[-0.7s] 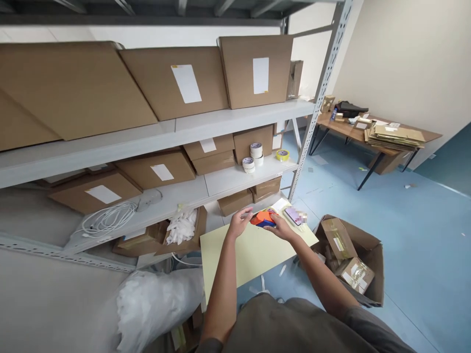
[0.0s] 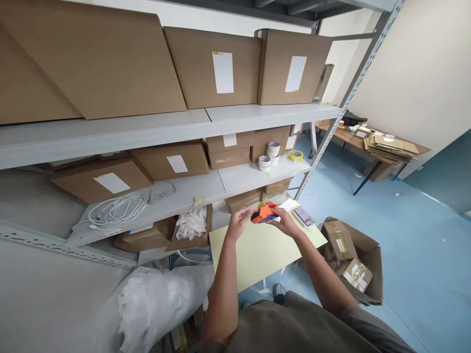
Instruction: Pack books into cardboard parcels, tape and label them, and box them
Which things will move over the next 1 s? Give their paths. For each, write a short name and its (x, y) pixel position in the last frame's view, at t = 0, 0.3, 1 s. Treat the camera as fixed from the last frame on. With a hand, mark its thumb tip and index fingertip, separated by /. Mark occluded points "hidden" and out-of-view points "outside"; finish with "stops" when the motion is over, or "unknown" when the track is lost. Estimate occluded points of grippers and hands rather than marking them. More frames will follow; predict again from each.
orange and blue tape dispenser: (265, 213) (260, 209) (256, 177)
left hand: (252, 209)/(256, 211) (248, 203)/(250, 204) (250, 196)/(231, 188)
right hand: (266, 221)/(266, 211) (262, 215)/(260, 207) (257, 183)/(256, 177)

